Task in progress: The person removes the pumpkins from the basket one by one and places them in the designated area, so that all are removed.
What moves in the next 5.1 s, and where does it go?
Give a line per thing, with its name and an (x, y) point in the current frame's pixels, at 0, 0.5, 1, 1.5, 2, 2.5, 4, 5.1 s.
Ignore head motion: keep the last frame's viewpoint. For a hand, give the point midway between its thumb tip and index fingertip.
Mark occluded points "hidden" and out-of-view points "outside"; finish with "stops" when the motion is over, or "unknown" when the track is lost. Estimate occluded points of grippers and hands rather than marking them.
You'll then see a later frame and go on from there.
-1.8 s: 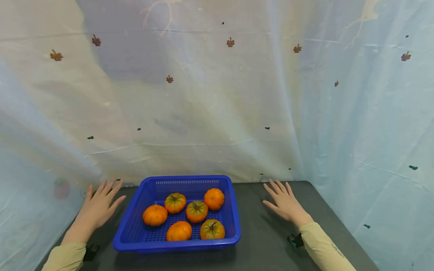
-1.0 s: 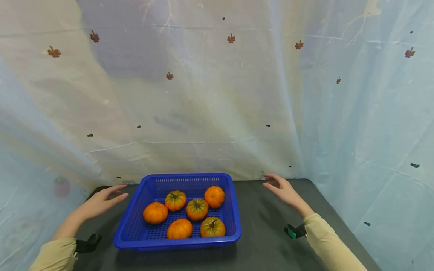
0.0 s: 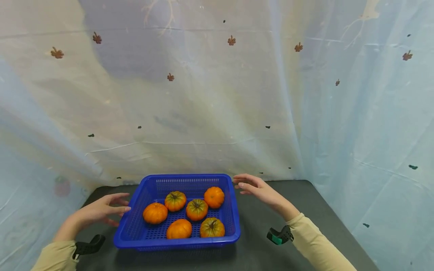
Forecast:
left hand: (124, 202) (126, 208) stops
right hand: (234, 182) (218, 191) (204, 198) (200, 205) (199, 206) (200, 209) (200, 219) (202, 215)

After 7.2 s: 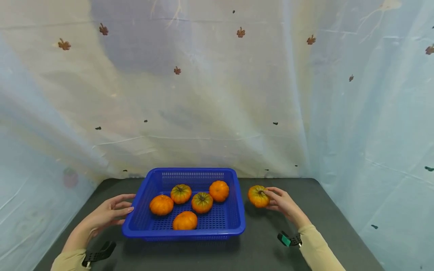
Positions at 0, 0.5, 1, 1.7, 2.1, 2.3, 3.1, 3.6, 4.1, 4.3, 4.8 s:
right hand: (263, 191) (261, 197) (259, 195) (259, 195) (261, 196) (263, 196) (268, 180) (256, 168) (234, 167) (227, 169) (214, 173)

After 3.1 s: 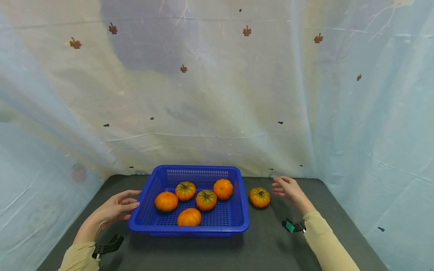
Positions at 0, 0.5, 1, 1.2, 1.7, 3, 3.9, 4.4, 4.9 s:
right hand: (272, 179) (260, 167) (239, 166) (232, 167) (218, 171) (198, 185) (202, 201) (202, 205) (203, 208)

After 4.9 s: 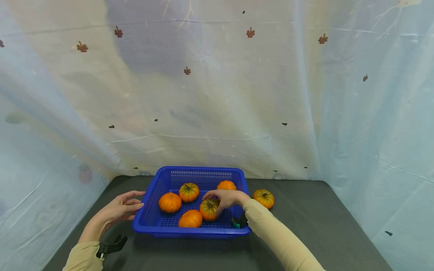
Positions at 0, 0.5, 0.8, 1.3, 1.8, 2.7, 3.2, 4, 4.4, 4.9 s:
small orange pumpkin with green top: (210, 209) (210, 210) (213, 209) (221, 201) (234, 190) (267, 197) (281, 199) (288, 204) (286, 205) (285, 201)
right hand: (206, 209) (207, 209) (209, 208) (217, 200) (229, 189) (265, 195) (279, 199) (288, 203) (286, 204) (286, 200)

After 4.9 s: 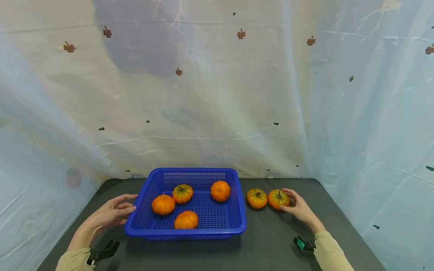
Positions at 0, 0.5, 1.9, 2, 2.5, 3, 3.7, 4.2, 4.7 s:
right hand: (279, 198) (279, 197) (284, 188) (283, 186) (269, 179) (248, 178) (214, 187) (198, 197) (190, 202)

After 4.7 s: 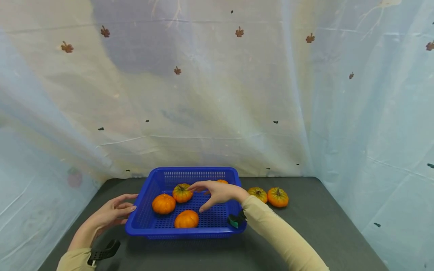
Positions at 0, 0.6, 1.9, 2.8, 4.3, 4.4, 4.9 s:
small orange pumpkin with green top: (186, 220) (186, 220) (191, 220) (197, 220) (201, 207) (202, 205) (208, 203)
right hand: (190, 201) (187, 212) (180, 218) (186, 219) (194, 208) (195, 206) (204, 203)

